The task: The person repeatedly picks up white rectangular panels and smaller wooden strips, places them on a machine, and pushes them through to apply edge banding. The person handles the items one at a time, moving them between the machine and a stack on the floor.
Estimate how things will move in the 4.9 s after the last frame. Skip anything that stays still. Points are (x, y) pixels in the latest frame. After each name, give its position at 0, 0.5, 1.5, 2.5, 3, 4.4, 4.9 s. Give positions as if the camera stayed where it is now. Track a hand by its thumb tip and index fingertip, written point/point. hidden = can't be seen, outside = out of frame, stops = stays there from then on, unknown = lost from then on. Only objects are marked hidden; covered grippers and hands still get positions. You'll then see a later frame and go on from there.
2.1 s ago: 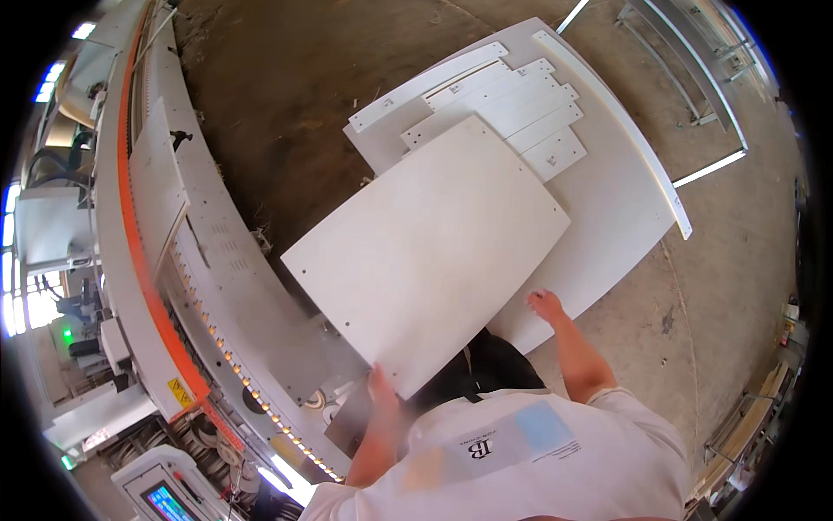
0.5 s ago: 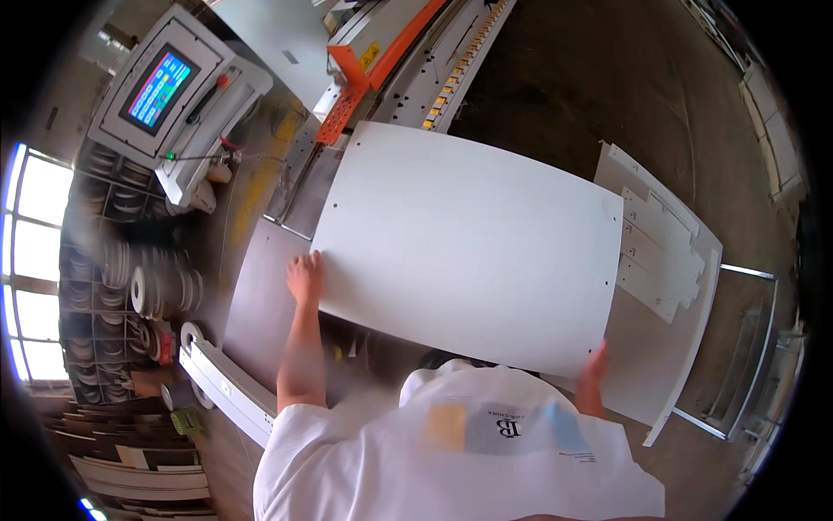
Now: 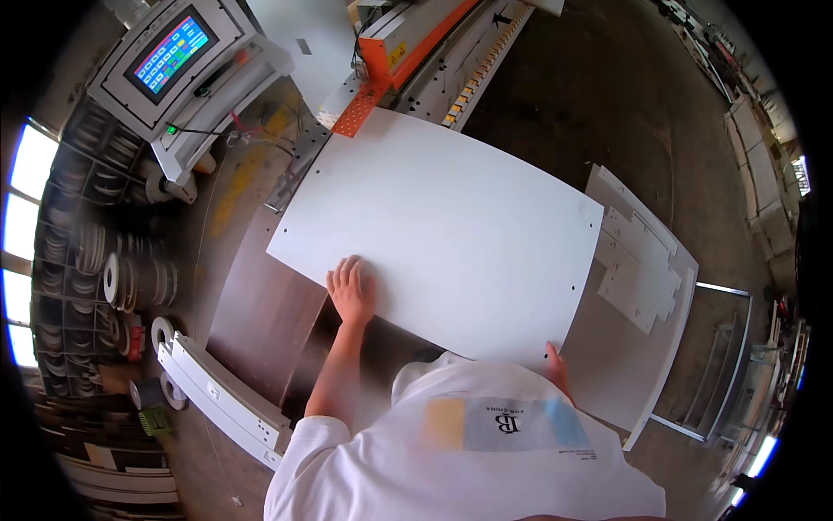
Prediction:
large white rectangular panel: (440, 234) (453, 205) (534, 5) stops
short white drilled board: (627, 302) (627, 302) (627, 302) (614, 303) (552, 278) (333, 205) (325, 184)
left hand: (369, 279)/(361, 262) (380, 242)/(373, 228) (472, 293)/(470, 295) (515, 277)/(511, 280) (500, 274)/(495, 274) (303, 275)/(307, 279) (334, 220)/(331, 207)
right hand: (546, 348)/(537, 349) (557, 314)/(551, 318) (572, 298)/(568, 302) (580, 301)/(585, 305) (533, 322)/(530, 325) (530, 278)/(530, 280) (524, 287)/(524, 290)

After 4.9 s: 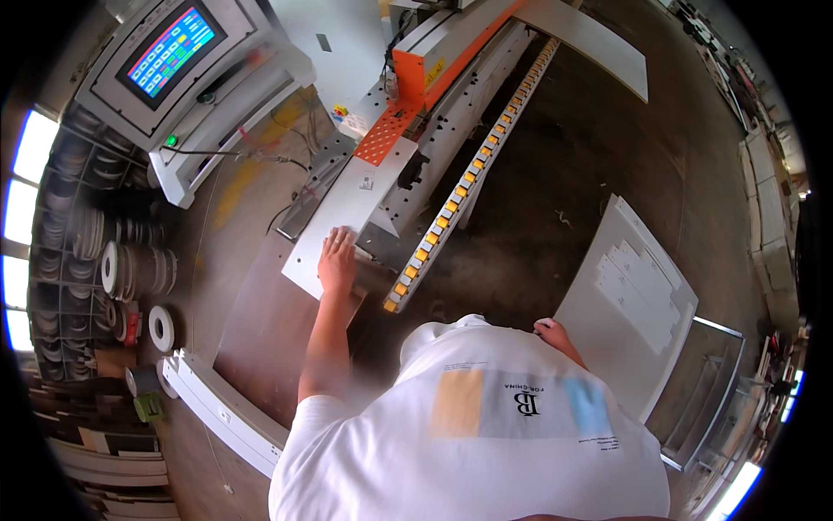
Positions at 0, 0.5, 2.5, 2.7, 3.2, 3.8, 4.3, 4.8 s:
short white drilled board: (349, 215) (386, 158) outside stops
white board with brown groove: hidden hidden (688, 265) (690, 262) (693, 259) (711, 245) (648, 211) (503, 142)
left hand: (353, 248)/(352, 233) (388, 188)/(389, 173) (634, 258)/(639, 253) (632, 257)/(640, 251) (626, 255)/(624, 248) (597, 236)/(591, 236) (515, 205)/(526, 219) (413, 190)/(407, 186)
right hand: (535, 325)/(534, 325) (541, 329)/(540, 332) (505, 327)/(493, 325) (475, 329)/(464, 321) (524, 334)/(519, 334) (626, 310)/(619, 315) (608, 252)/(594, 261) (528, 215)/(523, 226)

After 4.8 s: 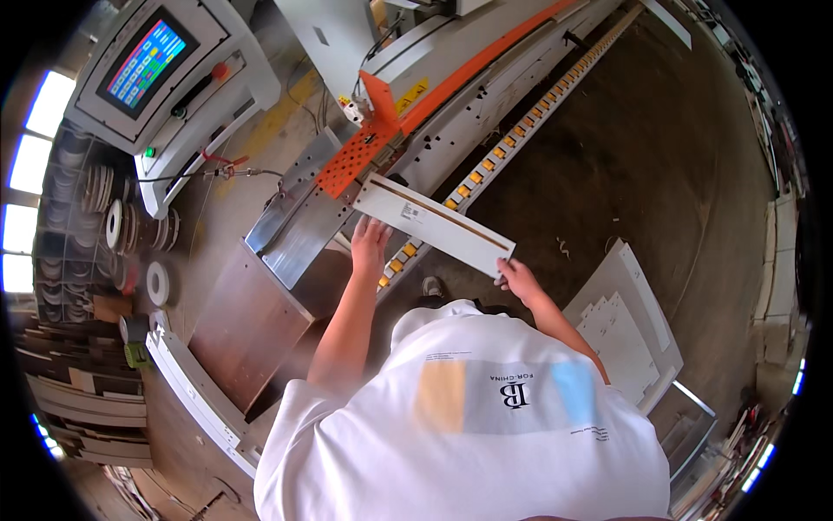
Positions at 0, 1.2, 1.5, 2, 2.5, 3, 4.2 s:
white board with brown groove: (433, 224) (464, 126) (545, 116) (545, 116) (545, 116) (545, 116) hidden
left hand: (374, 222)/(373, 213) (427, 174)/(406, 161) (436, 192)/(437, 189) unknown
right hand: (499, 262)/(495, 269) (491, 215)/(487, 224) (504, 240)/(509, 250) (509, 339)/(507, 343) (528, 345)/(523, 346) (537, 356)/(539, 357) (561, 319)/(560, 316)

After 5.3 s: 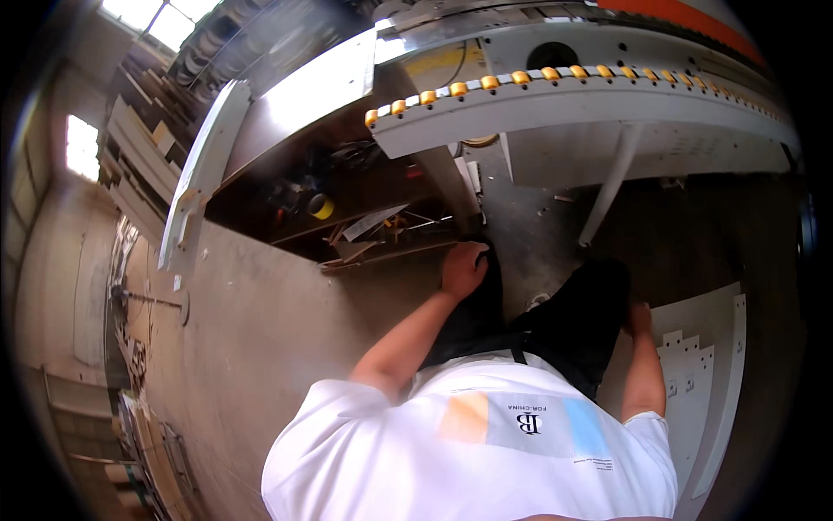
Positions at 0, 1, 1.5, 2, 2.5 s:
long narrow white drilled strip: (672, 410) (672, 410) (632, 419) (628, 411) (633, 358)
left hand: (483, 260)/(486, 249) (472, 223)/(476, 216) (466, 212)/(470, 207) (469, 210)/(473, 205) (561, 278)/(587, 271)
right hand: (622, 317)/(628, 313) (621, 271)/(622, 262) (628, 353)/(655, 351) (616, 392)/(646, 380) (628, 360)/(655, 347)

